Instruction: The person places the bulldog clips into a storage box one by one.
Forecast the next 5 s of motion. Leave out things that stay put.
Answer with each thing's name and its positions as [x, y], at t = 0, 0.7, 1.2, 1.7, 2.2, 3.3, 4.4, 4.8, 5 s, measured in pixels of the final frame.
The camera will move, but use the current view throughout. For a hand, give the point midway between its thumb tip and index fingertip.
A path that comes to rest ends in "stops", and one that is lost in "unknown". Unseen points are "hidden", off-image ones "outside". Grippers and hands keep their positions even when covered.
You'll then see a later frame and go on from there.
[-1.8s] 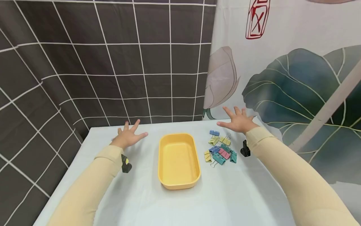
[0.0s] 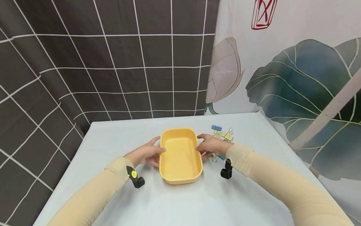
yellow plastic storage box: [180, 156] [180, 155] [180, 148] [180, 142] [182, 137] stops
left hand: [164, 144] [165, 145] [165, 139] [165, 134] [168, 130] [169, 130] [166, 134] stops
right hand: [198, 144] [198, 144] [198, 138] [198, 131] [200, 127] [200, 127] [221, 122] [219, 126] [218, 127]

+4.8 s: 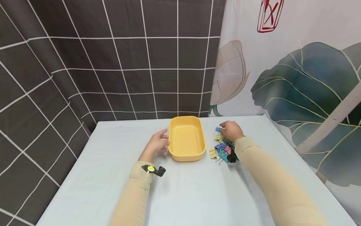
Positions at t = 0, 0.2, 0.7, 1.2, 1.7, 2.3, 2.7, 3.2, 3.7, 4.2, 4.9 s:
blue bulldog clip: [218, 129] [218, 130] [217, 129] [218, 128] [218, 126] [218, 122] [216, 120] [210, 118] [200, 119] [194, 121] [191, 129]
right hand: [223, 128] [222, 129] [223, 129] [223, 126] [224, 123] [224, 120] [222, 118] [216, 115] [204, 116] [198, 117] [195, 124]

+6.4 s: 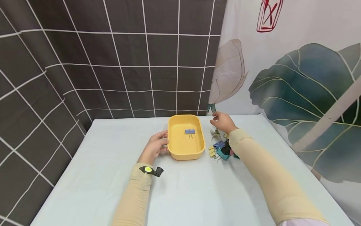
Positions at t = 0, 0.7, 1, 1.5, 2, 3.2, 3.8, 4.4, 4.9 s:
yellow bulldog clip: [216, 133] [216, 133] [216, 133] [217, 133] [216, 133] [213, 123] [205, 119] [198, 119] [196, 125]
right hand: [214, 118] [218, 125] [219, 130] [222, 138] [224, 139] [219, 127] [212, 123] [204, 120] [201, 118]

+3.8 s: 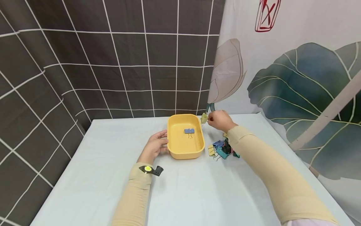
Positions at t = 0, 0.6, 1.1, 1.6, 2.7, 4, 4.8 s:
yellow bulldog clip: [204, 118] [197, 119] [196, 124] [191, 130] stops
yellow bulldog clip: [228, 136] [228, 136] [228, 136] [228, 136] [228, 136] [228, 135] [224, 127]
right hand: [212, 123] [203, 119] [201, 117] [202, 117] [233, 117] [235, 129] [230, 121]

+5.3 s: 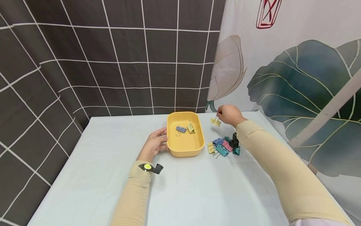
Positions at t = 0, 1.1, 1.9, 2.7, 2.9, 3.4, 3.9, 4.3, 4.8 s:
yellow bulldog clip: [216, 122] [200, 126] [194, 130] [186, 141] stops
right hand: [220, 116] [202, 118] [197, 124] [199, 125] [200, 124] [211, 120] [226, 125] [228, 135] [226, 141]

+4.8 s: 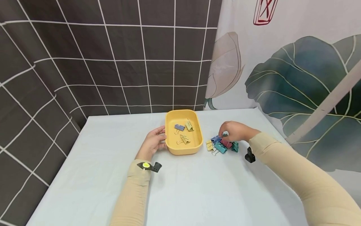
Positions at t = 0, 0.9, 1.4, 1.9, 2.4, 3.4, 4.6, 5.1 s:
blue bulldog clip: [215, 139] [216, 139] [217, 136] [219, 133] [220, 131] [220, 125] [212, 124] [200, 126]
right hand: [224, 139] [225, 137] [224, 134] [226, 131] [226, 127] [227, 122] [216, 116] [204, 118]

